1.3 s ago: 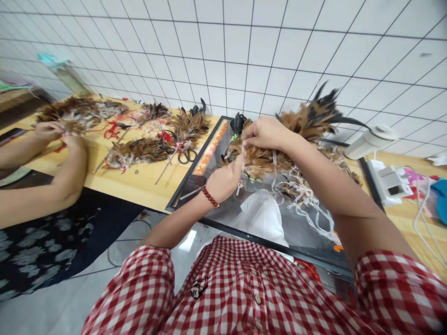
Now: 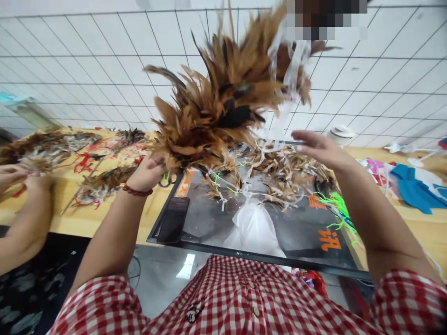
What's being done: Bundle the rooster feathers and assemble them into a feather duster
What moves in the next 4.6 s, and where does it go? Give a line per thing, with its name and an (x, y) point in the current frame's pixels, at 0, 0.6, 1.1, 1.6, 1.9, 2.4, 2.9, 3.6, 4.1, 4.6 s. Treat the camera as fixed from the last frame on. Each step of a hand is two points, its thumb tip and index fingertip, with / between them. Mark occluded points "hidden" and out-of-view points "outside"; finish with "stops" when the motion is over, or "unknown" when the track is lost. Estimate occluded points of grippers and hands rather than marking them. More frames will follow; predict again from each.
brown and black feather duster: (227, 88) (212, 106) (214, 87) (226, 116) (210, 122) (214, 122) (229, 134) (225, 125) (262, 144) (274, 154)
long white string: (283, 98) (289, 171) (293, 233) (277, 232) (275, 234) (284, 234) (284, 234) (270, 235) (282, 233) (284, 233)
left hand: (177, 160)/(170, 166) (156, 160)/(150, 168) (206, 150)/(205, 163) (213, 164)/(223, 169) (208, 167)/(217, 176) (213, 175)/(216, 180) (219, 172)/(225, 183) (224, 175)/(221, 181) (231, 186)/(229, 187) (223, 191)/(229, 178)

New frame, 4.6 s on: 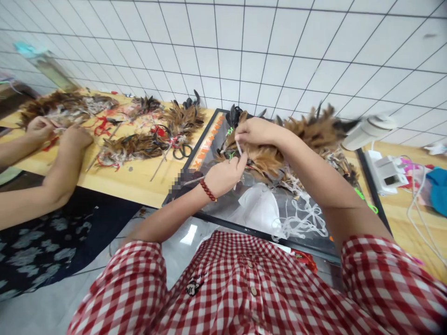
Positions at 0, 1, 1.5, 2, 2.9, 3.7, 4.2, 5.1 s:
brown and black feather duster: (300, 135) (300, 86) (248, 79) (192, 94) (219, 99) (244, 105) (234, 100) (280, 113)
long white string: (302, 216) (299, 201) (302, 195) (302, 193) (296, 196) (296, 196) (296, 196) (294, 206)
left hand: (238, 168)/(245, 156) (220, 147)/(210, 149) (229, 141)/(234, 148) (201, 159)/(209, 166) (218, 160)/(226, 165) (239, 155)/(238, 167) (240, 153)/(233, 164) (245, 165)/(241, 167)
right hand: (236, 139)/(237, 144) (306, 152)/(307, 151) (260, 152)/(262, 162) (245, 170)/(243, 171) (252, 170)/(253, 170) (240, 162)/(245, 162) unknown

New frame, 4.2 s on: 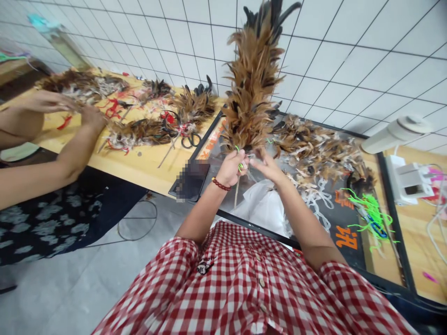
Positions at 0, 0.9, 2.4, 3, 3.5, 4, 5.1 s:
brown and black feather duster: (251, 88) (301, 106) hidden (191, 67) (252, 74) (248, 90) (251, 85)
long white string: (314, 203) (308, 209) (312, 194) (307, 200) (319, 198) (316, 200) (326, 202)
small feather tuft with green tie: hidden hidden hidden (250, 138) hidden hidden (265, 148)
left hand: (252, 147)/(243, 158) (254, 160)/(251, 162) unknown

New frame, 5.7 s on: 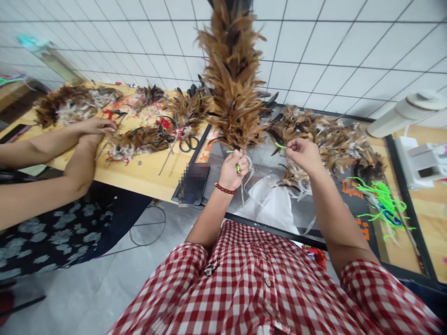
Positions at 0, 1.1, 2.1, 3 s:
brown and black feather duster: (233, 79) (266, 86) (275, 90) (262, 75)
long white string: (302, 191) (302, 191) (302, 191) (328, 195)
small feather tuft with green tie: (274, 136) (270, 145) (272, 146) hidden
left hand: (239, 145)/(244, 154) (259, 145)/(260, 160) (256, 155)/(264, 164) (259, 145)/(253, 155)
right hand: (285, 153)/(284, 151) (261, 155)/(267, 159) (270, 153)/(276, 157) (265, 158)/(262, 162)

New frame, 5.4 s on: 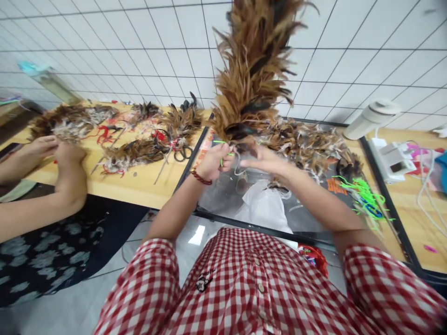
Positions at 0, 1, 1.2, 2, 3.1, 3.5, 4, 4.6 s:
brown and black feather duster: (251, 65) (179, 94) (189, 100) (236, 105) (233, 100) (226, 94) (226, 85) (271, 111)
long white string: (311, 181) (311, 181) (311, 181) (311, 181) (311, 181) (311, 181) (300, 180) (288, 195)
left hand: (234, 140)/(231, 153) (199, 154)/(204, 162) (207, 154)/(212, 160) (236, 150)/(238, 157) (241, 149)/(243, 159) (235, 149)/(239, 155) (227, 146)/(222, 152) (234, 159)/(232, 160)

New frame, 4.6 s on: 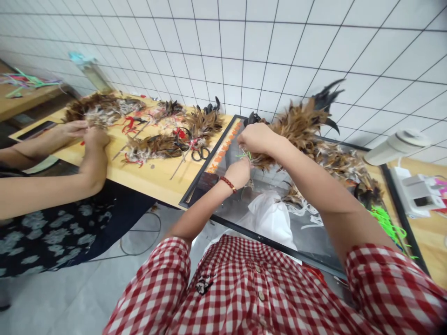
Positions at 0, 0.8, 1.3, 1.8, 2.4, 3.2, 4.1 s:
brown and black feather duster: (297, 126) (278, 159) (256, 145) (276, 86) (233, 109) (252, 114) (261, 112)
long white string: (307, 212) (311, 209) (312, 207) (333, 204) (320, 211) (305, 218) (305, 218)
left hand: (251, 166)/(250, 167) (211, 165)/(209, 169) (194, 157)/(186, 157) (252, 149)/(252, 157) (235, 151)/(240, 155) (246, 151)/(250, 158) (255, 155)/(251, 162)

